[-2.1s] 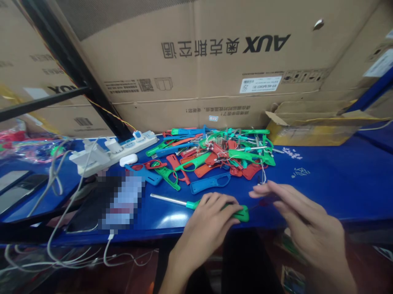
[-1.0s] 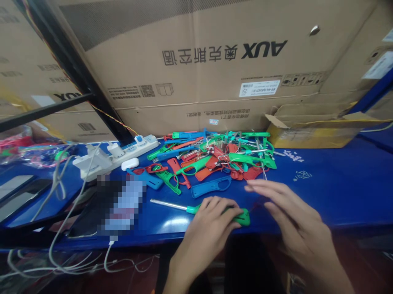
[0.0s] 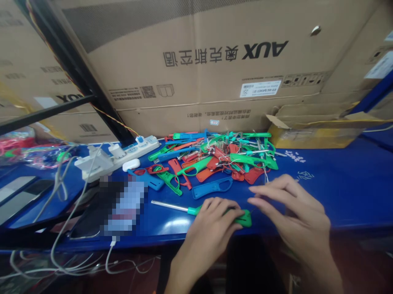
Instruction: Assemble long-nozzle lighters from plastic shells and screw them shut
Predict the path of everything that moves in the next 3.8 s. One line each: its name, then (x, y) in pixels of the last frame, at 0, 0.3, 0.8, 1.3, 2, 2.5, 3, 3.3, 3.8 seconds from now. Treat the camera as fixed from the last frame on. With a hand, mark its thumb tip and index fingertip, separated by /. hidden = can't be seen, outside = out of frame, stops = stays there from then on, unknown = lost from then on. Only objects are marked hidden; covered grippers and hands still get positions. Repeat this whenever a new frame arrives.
green long-nozzle lighter: (208, 214) (208, 212) (207, 212) (207, 212) (207, 209) (207, 205) (204, 207) (200, 210) (186, 202)
red-handled screwdriver: (259, 199) (261, 200) (261, 195) (265, 196) (279, 203) (294, 234) (266, 231) (261, 236) hidden
left hand: (242, 225)/(248, 214) (242, 225)/(248, 214) (242, 225)/(248, 215) (240, 223)/(247, 213) (241, 224)/(247, 211) (208, 215)/(209, 196) (198, 211)/(203, 200) (192, 217)/(184, 198) (189, 195)/(196, 192)
right hand: (256, 199)/(250, 190) (262, 203)/(259, 189) (262, 194)/(258, 184) (264, 201)/(266, 192) (271, 201)/(281, 198) (294, 199)/(281, 189) (238, 224)/(238, 211) (238, 221)/(234, 227) (209, 241)/(216, 256)

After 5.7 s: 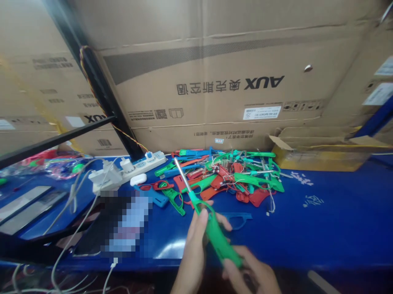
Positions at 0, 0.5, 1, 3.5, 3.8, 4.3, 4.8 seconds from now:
green long-nozzle lighter: (206, 215) (270, 181) (333, 148) (313, 142) (313, 142) hidden hidden
left hand: (206, 207)/(212, 205) (230, 222)/(222, 201) (237, 229)/(238, 215) unknown

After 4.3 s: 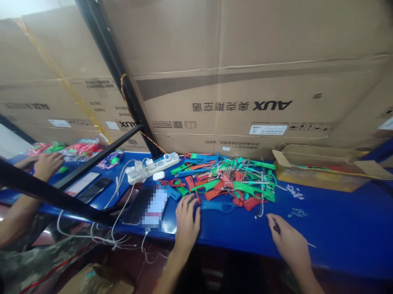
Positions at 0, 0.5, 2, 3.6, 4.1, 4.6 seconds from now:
green lighter shell half: (184, 193) (184, 196) (216, 219) stops

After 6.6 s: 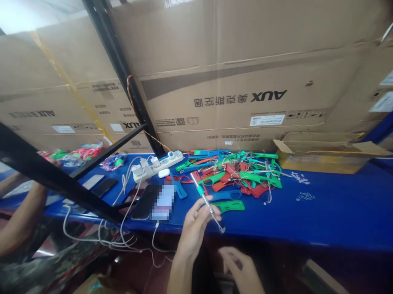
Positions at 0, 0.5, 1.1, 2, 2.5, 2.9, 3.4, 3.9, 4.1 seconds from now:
red-handled screwdriver: (252, 237) (232, 211) (234, 206) (252, 212) (247, 211) stops
metal nozzle with green collar and wires: (202, 193) (199, 201) (201, 204) (198, 208) (199, 209) (201, 210) (202, 209) (202, 207) (203, 205)
left hand: (208, 204)/(211, 197) (211, 203)/(211, 200) (215, 205)/(217, 198) (209, 206)/(212, 205) (209, 210)/(214, 209) (210, 210)/(214, 209) (213, 207)/(214, 208) stops
right hand: (219, 249)/(217, 258) (216, 202)/(212, 200) (221, 200)/(219, 202) (235, 209)/(232, 205) (231, 214)/(227, 215) (232, 212)/(228, 212) (233, 209)/(234, 210) (235, 208)/(232, 207) (236, 208)/(231, 207)

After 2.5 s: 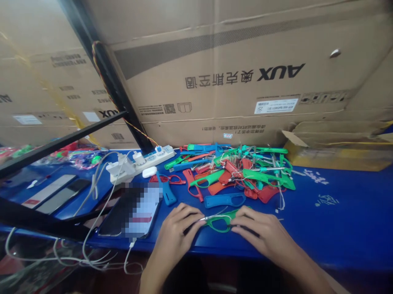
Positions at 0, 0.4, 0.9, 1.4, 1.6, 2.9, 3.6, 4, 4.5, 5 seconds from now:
red-handled screwdriver: (255, 225) (253, 222) (252, 223) (252, 224) (255, 224) (269, 235) (266, 230) stops
green lighter shell half: (226, 219) (227, 219) (229, 218) (228, 216) (229, 214) stops
metal nozzle with green collar and wires: (190, 222) (193, 222) (195, 220) stops
left hand: (204, 223)/(210, 222) (205, 223)/(210, 221) (209, 218)/(211, 219) stops
right hand: (234, 229)/(228, 228) (235, 225)/(230, 224) (236, 221)/(237, 222) (238, 220)/(234, 219) (240, 219)/(233, 218) (246, 227)/(235, 220) (247, 221)/(234, 219) (246, 219)/(232, 216) (246, 221)/(234, 213) (240, 224)/(234, 215)

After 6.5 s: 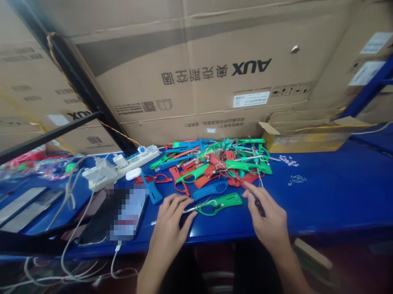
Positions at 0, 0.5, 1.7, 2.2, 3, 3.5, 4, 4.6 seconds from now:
red-handled screwdriver: (259, 206) (256, 239) (243, 242) (242, 247) (290, 205) hidden hidden (240, 166)
left hand: (194, 212)/(194, 201) (226, 239)/(222, 235) (231, 250)/(226, 260) (216, 228)/(228, 243) (190, 210)/(197, 208) (195, 210)/(201, 211) (207, 171)/(209, 175) (212, 159)/(212, 166)
right hand: (248, 197)/(241, 183) (237, 236)/(234, 252) (224, 243)/(226, 247) (237, 224)/(229, 245) (277, 186)/(270, 185) (227, 144)/(227, 146) (231, 151)/(230, 154) (234, 172)/(241, 175)

